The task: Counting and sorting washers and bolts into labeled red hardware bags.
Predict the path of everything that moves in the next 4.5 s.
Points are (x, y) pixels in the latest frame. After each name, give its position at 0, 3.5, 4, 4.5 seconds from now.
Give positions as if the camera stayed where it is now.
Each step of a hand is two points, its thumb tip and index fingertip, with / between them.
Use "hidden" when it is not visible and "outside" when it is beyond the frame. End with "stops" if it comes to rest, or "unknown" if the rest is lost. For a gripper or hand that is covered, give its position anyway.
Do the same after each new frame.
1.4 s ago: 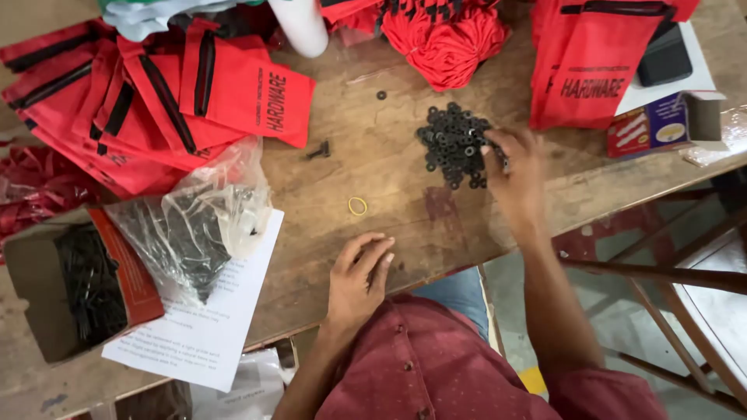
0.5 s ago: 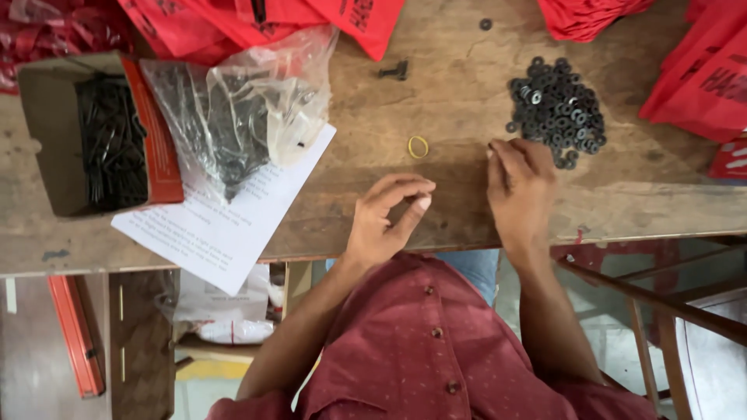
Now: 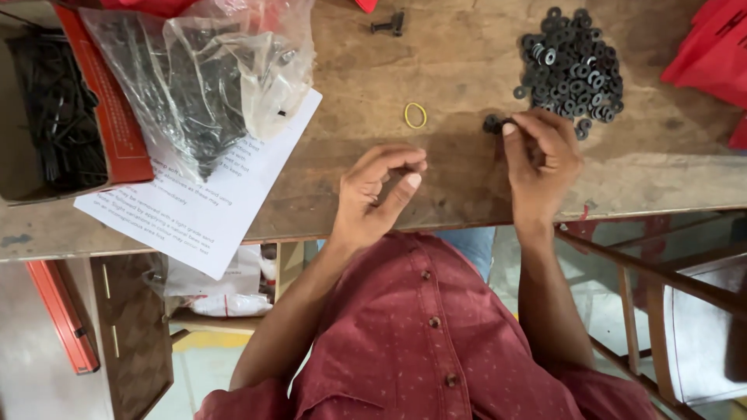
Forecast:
left hand: (415, 178)/(420, 156) (411, 180)/(447, 150) (408, 174)/(449, 134) (381, 112)/(448, 94)

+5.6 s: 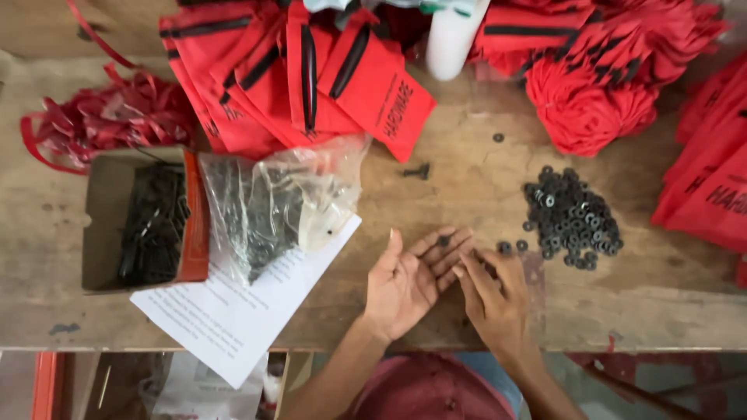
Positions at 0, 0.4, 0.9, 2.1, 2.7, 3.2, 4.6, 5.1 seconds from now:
left hand: (391, 230)/(452, 231) (390, 227)/(452, 226) (383, 223)/(444, 220) (380, 226)/(448, 224) (417, 241)/(447, 223) (414, 235)/(454, 225) (417, 236)/(456, 225) (399, 233)/(443, 219)
right hand: (459, 271)/(462, 253) (457, 270)/(462, 258) (529, 258)/(533, 243) (468, 270)/(471, 253) (494, 275)/(501, 266) (464, 263)/(468, 252) (734, 286)/(734, 270) (520, 257)/(520, 241)

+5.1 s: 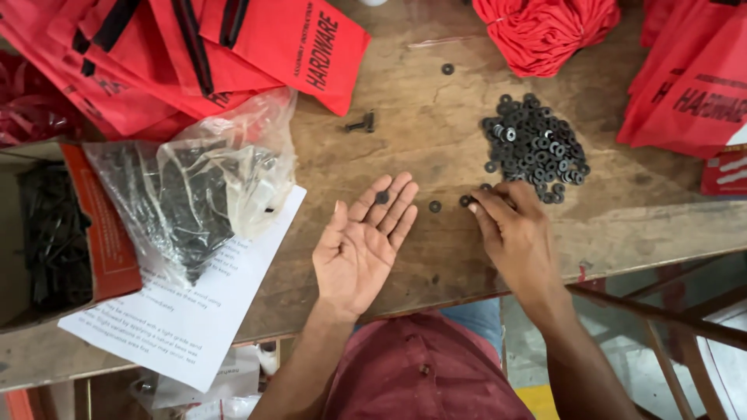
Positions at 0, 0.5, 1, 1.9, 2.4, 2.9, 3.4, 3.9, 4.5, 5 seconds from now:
black washer: (382, 197) (387, 197) (373, 195) (372, 196) (373, 198) (375, 196) (366, 198) (373, 200) (374, 205) (379, 203)
black washer: (466, 201) (406, 218) (393, 215) (395, 215) (396, 216) (397, 215) (392, 216) (397, 219) stops
black washer: (435, 207) (435, 207) (435, 207) (435, 207) (435, 207) (435, 207) (435, 207) (411, 188) (396, 190) (398, 190)
left hand: (337, 203)/(385, 179) (337, 200)/(396, 179) (326, 201)/(378, 177) (324, 202)/(377, 178) (326, 203)/(378, 179) (323, 200)/(377, 177) (317, 201)/(371, 179) (321, 200)/(381, 181) (326, 203)/(385, 185) (327, 203)/(386, 184)
right hand: (478, 206)/(477, 189) (411, 237)/(404, 221) (455, 205)/(455, 192) unknown

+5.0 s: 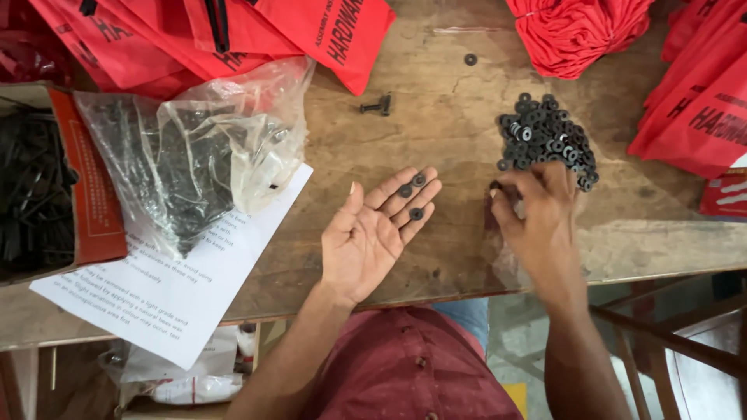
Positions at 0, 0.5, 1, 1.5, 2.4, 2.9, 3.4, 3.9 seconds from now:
black washer: (495, 187) (424, 194) (426, 192) (430, 192) (424, 192) (420, 191) (421, 190) (427, 187)
black washer: (503, 165) (503, 165) (503, 165) (507, 165) (436, 189) (392, 204) stops
left hand: (352, 184)/(414, 171) (352, 183)/(415, 174) (353, 183)/(417, 170) (351, 185)/(417, 171) (347, 178)/(416, 169) (337, 179)/(417, 170) stops
right hand: (497, 194)/(501, 181) (439, 200)/(439, 185) (511, 208)/(515, 190) (513, 178)/(516, 159) (395, 216)/(391, 202) (491, 231)/(495, 223) (487, 234)/(492, 223) (522, 184)/(536, 170)

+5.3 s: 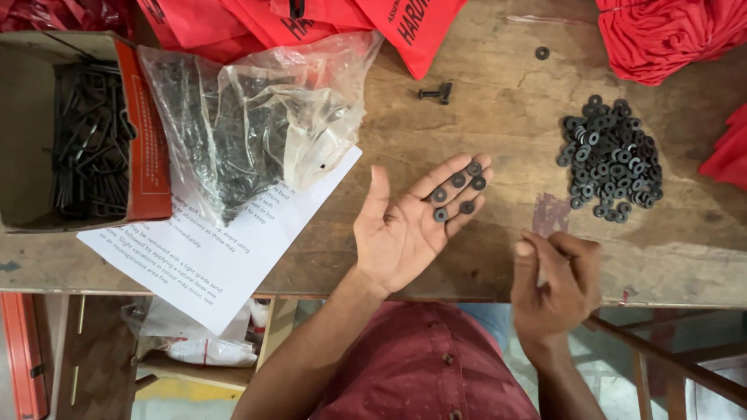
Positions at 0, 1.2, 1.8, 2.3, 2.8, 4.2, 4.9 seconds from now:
left hand: (374, 162)/(469, 157) (367, 162)/(472, 157) (368, 163)/(471, 156) (370, 162)/(473, 157) (371, 162)/(475, 156) (370, 164)/(473, 156) (357, 165)/(464, 153)
right hand: (517, 242)/(527, 235) (525, 245)/(534, 239) (522, 245)/(531, 239) (522, 244)/(530, 240) (521, 244)/(530, 240) (607, 185)/(606, 183) (425, 254)/(435, 239)

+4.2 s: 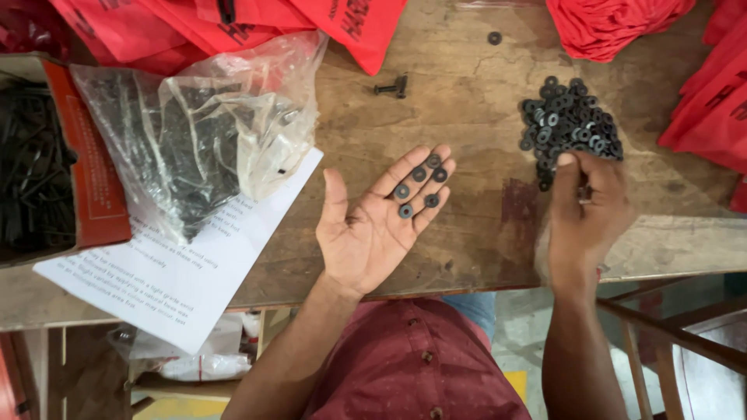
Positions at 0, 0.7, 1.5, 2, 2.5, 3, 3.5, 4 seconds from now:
black washer: (419, 174) (410, 170) (401, 169) stops
black washer: (432, 201) (424, 197) (417, 195) stops
black washer: (433, 161) (423, 156) (414, 155) stops
black washer: (439, 175) (430, 171) (421, 168) stops
black washer: (402, 191) (394, 188) (388, 188) stops
black washer: (405, 211) (400, 209) (394, 208) stops
left hand: (321, 168)/(426, 150) (310, 170)/(419, 147) (293, 175)/(410, 144) (288, 176)/(408, 142) (288, 175)/(409, 141) (289, 176)/(409, 141) (285, 179)/(413, 142) (283, 177)/(412, 142)
right hand: (565, 165)/(563, 163) (391, 253)/(398, 237) (451, 263)/(457, 251) (450, 262)/(456, 255) (447, 260)/(452, 255) (416, 276)/(429, 238) (393, 261)/(409, 186) (386, 256)/(403, 182)

